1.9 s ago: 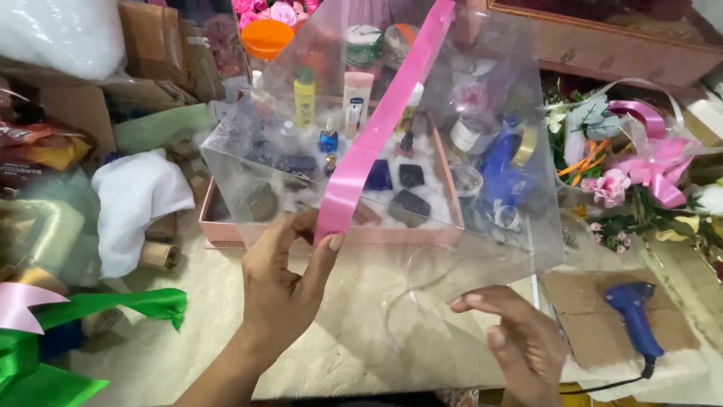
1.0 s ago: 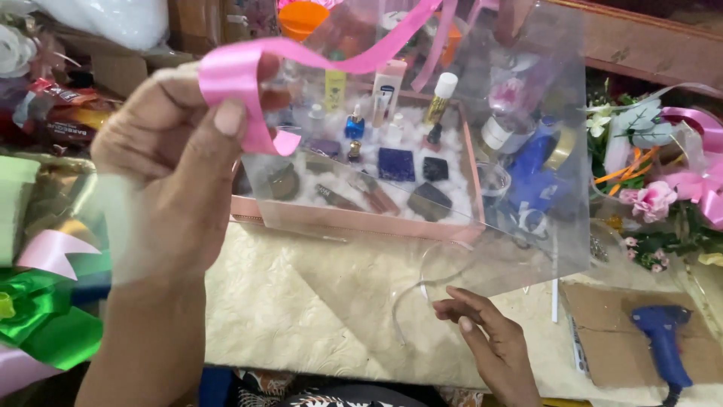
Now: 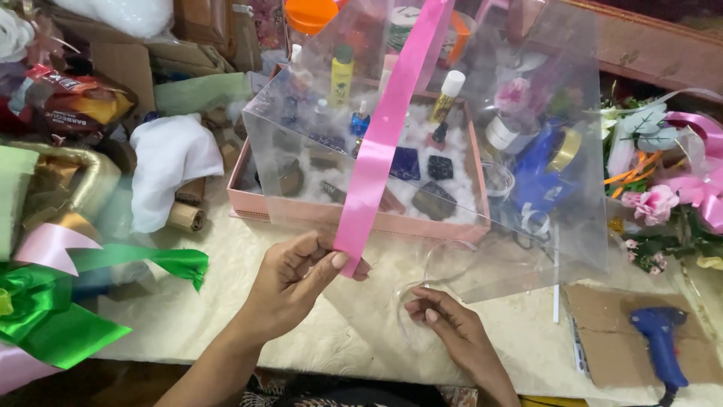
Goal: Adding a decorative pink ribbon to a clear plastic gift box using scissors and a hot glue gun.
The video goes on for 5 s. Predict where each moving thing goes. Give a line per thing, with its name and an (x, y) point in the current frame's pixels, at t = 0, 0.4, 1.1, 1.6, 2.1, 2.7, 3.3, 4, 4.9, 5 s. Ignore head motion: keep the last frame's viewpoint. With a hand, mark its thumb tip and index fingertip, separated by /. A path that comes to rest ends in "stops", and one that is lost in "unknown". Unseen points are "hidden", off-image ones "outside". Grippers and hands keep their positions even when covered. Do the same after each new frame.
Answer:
clear plastic box cover: (435, 153) (434, 158) (460, 152) (458, 162) (475, 166) (479, 148) (485, 136) (476, 141) (469, 139) (468, 135)
pink satin ribbon: (386, 127) (392, 132) (427, 135) (457, 156) (473, 166) (452, 136) (453, 123) (433, 122) (430, 126) (429, 128)
left hand: (343, 257)/(357, 259) (344, 257)/(344, 250) (355, 261)/(356, 242) (354, 266)/(361, 247) (347, 260)/(365, 249) (348, 258)/(365, 249) (344, 254)/(364, 236) (362, 252)/(365, 234) (365, 257)/(360, 233) (363, 255)/(359, 235)
right hand: (429, 310)/(414, 290) (436, 303)/(427, 278) (463, 295)/(452, 273) (401, 274)/(402, 251) (393, 243)/(388, 258) (392, 226)/(387, 231) (401, 219)/(395, 223) (383, 219)/(379, 217) (382, 225)/(378, 224) (382, 226)/(378, 228)

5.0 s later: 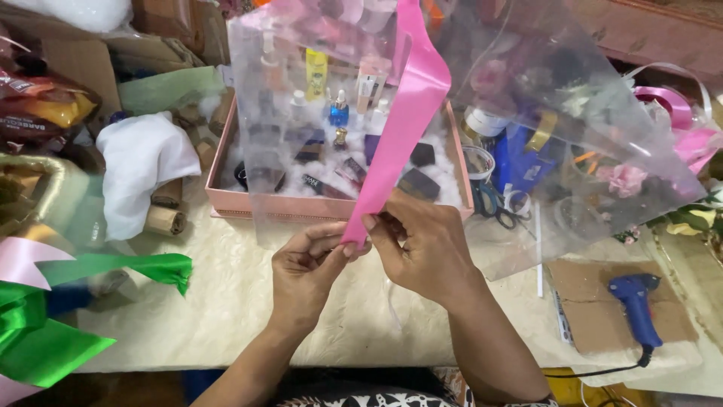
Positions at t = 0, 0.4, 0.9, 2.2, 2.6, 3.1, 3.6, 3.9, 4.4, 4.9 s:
clear plastic box cover: (452, 119) (450, 122) (484, 96) (517, 38) (542, 41) (537, 45) (536, 49) (530, 53) (548, 55) (542, 59)
pink satin ribbon: (412, 113) (407, 121) (449, 96) (449, 4) (487, 7) (483, 12) (481, 17) (478, 17) (509, 23) (499, 27)
left hand: (354, 246)/(349, 226) (351, 249)/(345, 232) (388, 234)/(382, 215) (402, 101)/(411, 80) (422, 129)/(440, 85) (422, 112)/(446, 72) (427, 105)/(452, 77) (427, 104)/(446, 77) (441, 119)/(468, 92) (433, 115)/(450, 100)
right hand: (371, 216)/(367, 218) (371, 227)/(369, 231) (432, 205)/(452, 148) (451, 123)/(442, 99) (465, 134)/(437, 108) (461, 127)/(441, 102) (448, 135)/(443, 98) (449, 136)/(451, 85) (455, 125)/(468, 119) (445, 129)/(450, 132)

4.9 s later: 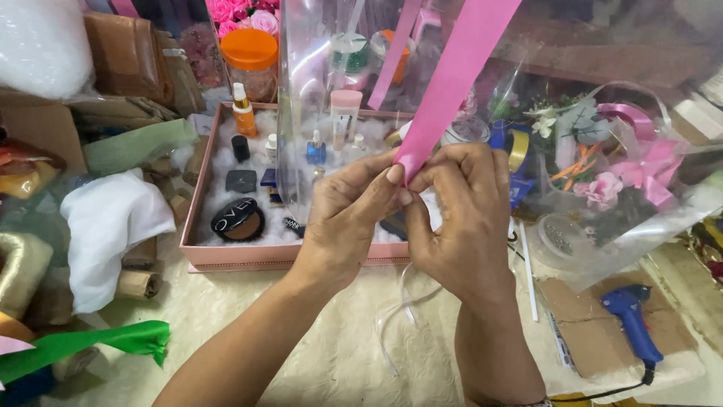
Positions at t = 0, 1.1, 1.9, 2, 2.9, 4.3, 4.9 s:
clear plastic box cover: (497, 113) (487, 107) (491, 105) (495, 104) (501, 103) (477, 133) (486, 126)
pink satin ribbon: (452, 85) (426, 79) (428, 76) (429, 75) (448, 72) (434, 115) (427, 99)
scissors with black and blue handles: hidden hidden hidden hidden hidden (494, 224) (477, 223)
left hand: (397, 172)/(413, 153) (386, 160)/(403, 141) (387, 165)/(407, 140) (389, 165)/(410, 142) (407, 187)/(413, 138) (408, 189)/(409, 144) (395, 179)/(397, 137)
right hand: (411, 184)/(416, 188) (412, 193)/(404, 169) (409, 177)/(406, 181) (415, 175)/(408, 178) (419, 171)/(416, 176) (539, 278)/(526, 271) (445, 220)/(466, 229)

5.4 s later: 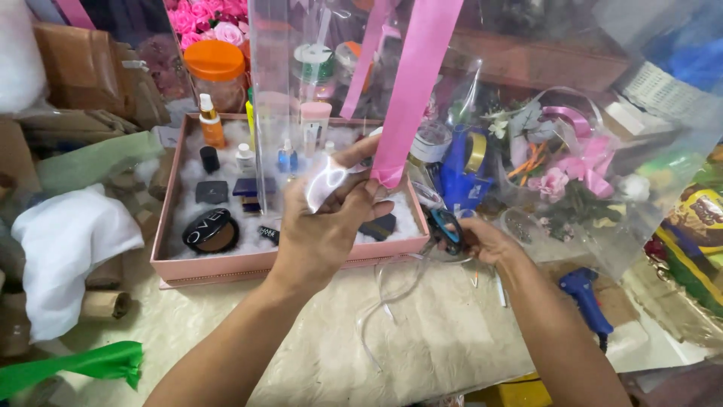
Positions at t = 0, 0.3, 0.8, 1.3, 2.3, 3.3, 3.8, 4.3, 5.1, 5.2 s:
clear plastic box cover: (463, 113) (470, 110) (483, 108) (478, 96) stops
pink satin ribbon: (412, 88) (416, 82) (427, 79) (434, 72) (453, 74) (468, 72) (466, 75) (464, 76) stops
scissors with black and blue handles: (438, 217) (444, 231) (526, 324) (485, 280) (500, 276) (488, 245) (486, 242) (486, 238) stops
left hand: (375, 183)/(379, 137) (373, 184)/(375, 138) (382, 183)/(385, 135) (376, 188)/(385, 136) (386, 191)/(389, 134) (388, 200)/(395, 140) stops
right hand: (445, 227)/(438, 234) (448, 250)/(440, 245) (533, 346)/(528, 341) (524, 311)/(512, 270) (576, 324)/(558, 279) (546, 282)/(540, 239) (538, 276)/(537, 236) (538, 276)/(538, 230) (532, 267)/(538, 227) (537, 263)/(541, 223)

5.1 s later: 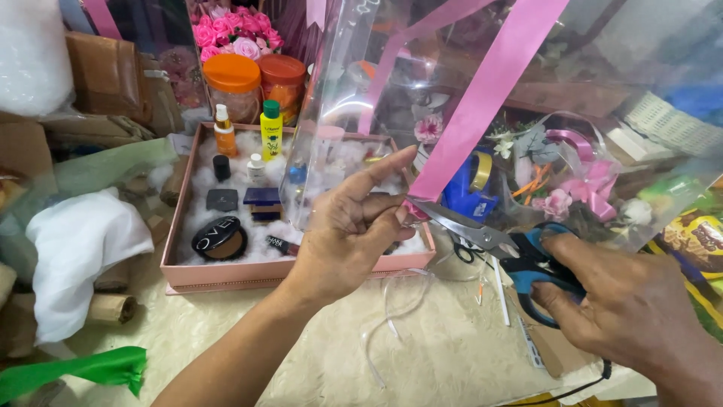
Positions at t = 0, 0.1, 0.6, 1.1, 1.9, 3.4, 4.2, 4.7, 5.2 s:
clear plastic box cover: (503, 119) (503, 119) (500, 119) (507, 144) (501, 138) (522, 127) (523, 134) (525, 127) (520, 133)
pink satin ribbon: (480, 99) (482, 99) (480, 102) (469, 126) (475, 119) (492, 102) (483, 107) (485, 85) (483, 112)
scissors with black and blue handles: (511, 250) (513, 250) (525, 256) (532, 357) (478, 245) stops
left hand: (406, 212)/(412, 152) (406, 216)/(414, 153) (404, 208)/(412, 150) (412, 206)/(412, 151) (415, 209)/(419, 159) (419, 213)/(427, 172) (420, 210)/(422, 172) (410, 204)/(417, 181) (422, 211)/(424, 189)
right hand: (542, 284)/(548, 245) (547, 281)/(552, 241) (563, 297)/(561, 242) (556, 389)/(539, 368) (453, 290)/(450, 290) (438, 210)/(442, 214) (435, 208)/(442, 207) (441, 206)/(443, 208) (445, 209)/(448, 209)

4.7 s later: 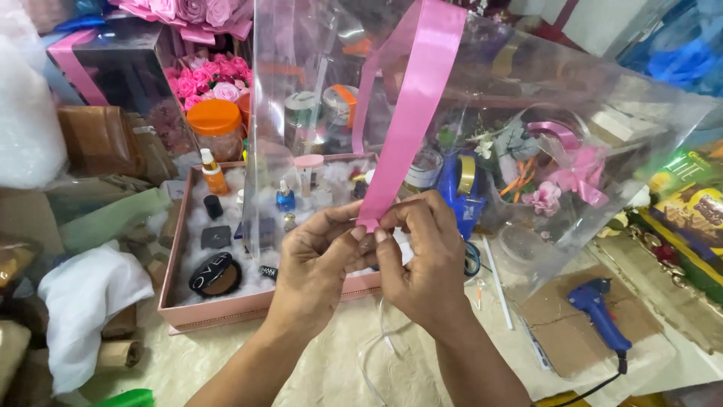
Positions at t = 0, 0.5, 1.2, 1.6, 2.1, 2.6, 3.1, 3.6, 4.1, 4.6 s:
clear plastic box cover: (458, 141) (451, 148) (448, 151) (453, 153) (462, 151) (465, 175) (483, 161) (489, 157) (495, 155) (499, 158)
pink satin ribbon: (412, 107) (413, 133) (401, 136) (402, 138) (414, 140) (458, 162) (456, 154) (458, 149) (462, 147) (477, 146)
blue hot glue gun: (596, 309) (596, 309) (596, 309) (596, 309) (596, 309) (596, 309) (591, 296) (655, 324) (702, 393) (534, 340)
left hand: (362, 228)/(369, 204) (369, 234)/(374, 211) (363, 228)/(372, 202) (367, 228)/(377, 203) (385, 232)/(390, 207) (446, 217)/(443, 184) (435, 235)/(438, 202) (428, 232)/(432, 200) (426, 236)/(434, 203) (431, 241)/(442, 207)
right hand: (389, 226)/(390, 229) (393, 229)/(395, 229) (390, 230)/(392, 223) (423, 261)/(417, 254) (595, 297)/(543, 235) (595, 293)/(564, 273) (586, 324)/(606, 320) (637, 338)/(647, 345) (705, 387)/(644, 394) (515, 359)/(540, 324)

